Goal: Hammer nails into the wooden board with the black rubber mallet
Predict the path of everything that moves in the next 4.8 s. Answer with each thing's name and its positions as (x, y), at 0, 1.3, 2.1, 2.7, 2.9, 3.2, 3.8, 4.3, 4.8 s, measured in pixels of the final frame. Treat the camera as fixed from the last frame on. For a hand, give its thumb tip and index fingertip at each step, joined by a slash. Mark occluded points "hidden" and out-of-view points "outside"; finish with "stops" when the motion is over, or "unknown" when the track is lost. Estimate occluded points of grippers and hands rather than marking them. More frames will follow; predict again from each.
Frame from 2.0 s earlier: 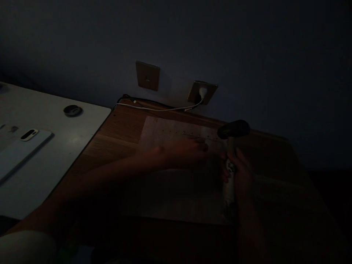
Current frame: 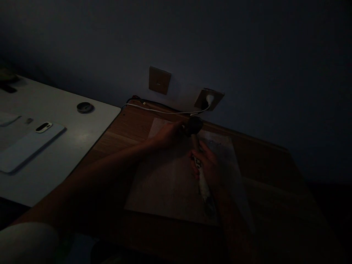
black rubber mallet: (199, 161) (222, 169) (218, 169) (204, 163) (193, 159) (193, 162) (234, 180) (220, 174) (202, 167)
small metal nail: (199, 191) (199, 191) (199, 191) (199, 191) hidden hidden hidden (193, 149) (172, 130)
left hand: (180, 135)/(186, 128) (196, 180)/(200, 184) (173, 133)/(178, 133) (174, 134)/(180, 130) (175, 134)/(182, 123) (176, 134)/(182, 122) (200, 206)/(195, 205) (187, 155)/(191, 157) (169, 132)/(173, 132)
right hand: (190, 149)/(191, 148) (217, 156)/(217, 157) (213, 156)/(213, 157) (195, 151)/(196, 149) (184, 147)/(184, 142) (184, 148)/(183, 142) (225, 164)/(224, 162) (210, 160)/(209, 156) (193, 154)/(192, 149)

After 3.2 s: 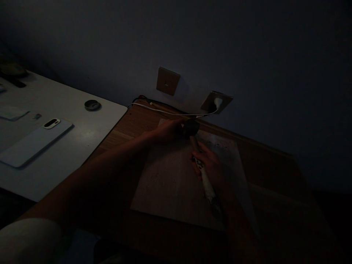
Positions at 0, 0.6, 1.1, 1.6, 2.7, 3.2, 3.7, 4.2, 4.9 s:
black rubber mallet: (200, 164) (241, 184) (226, 178) (209, 170) (188, 158) (223, 197) (219, 185) (205, 179) (220, 177)
square wooden board: (191, 173) (191, 173) (191, 173) (191, 173) (191, 173) (191, 173) (191, 173) (192, 173) (257, 192)
small metal nail: hidden hidden (200, 151) (178, 131) hidden hidden hidden (176, 131) hidden
left hand: (182, 135)/(189, 123) (205, 209)/(199, 208) (193, 157)/(197, 159) (175, 132)/(179, 133) (174, 134)/(179, 122) (174, 134)/(178, 127) (174, 134)/(177, 128) (164, 137)/(166, 128) (218, 183)/(220, 171)
right hand: (192, 151)/(190, 144) (234, 168)/(232, 166) (218, 163)/(216, 160) (201, 156)/(199, 152) (180, 147)/(180, 141) (218, 174)/(237, 160) (231, 172)/(225, 164) (212, 175)/(209, 173) (304, 240)/(296, 224)

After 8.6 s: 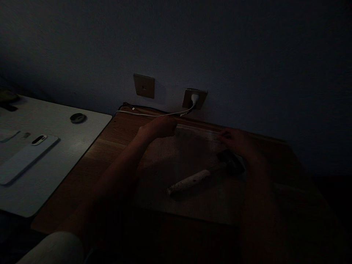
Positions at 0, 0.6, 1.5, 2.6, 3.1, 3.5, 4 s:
left hand: (170, 131)/(171, 133) (174, 129)/(178, 130) (177, 129)/(179, 133) (176, 130)/(179, 134) (179, 130)/(180, 132) (184, 139)/(189, 144) (186, 143)/(193, 147)
right hand: (218, 137)/(217, 140) (217, 137)/(213, 137) (215, 139)/(212, 139) (212, 140)/(211, 141) (214, 139)/(212, 138) (203, 147)/(197, 142) (198, 150)/(191, 142)

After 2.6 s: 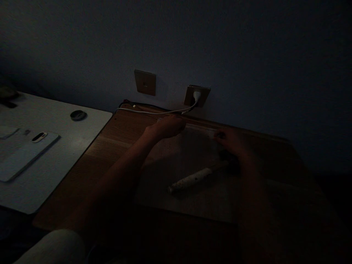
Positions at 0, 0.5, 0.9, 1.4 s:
left hand: (177, 128)/(180, 132) (180, 128)/(181, 130) (186, 137)/(190, 142) (188, 141)/(194, 146)
right hand: (214, 138)/(213, 139) (216, 137)/(214, 137) (204, 145)/(199, 140) (199, 149)/(192, 140)

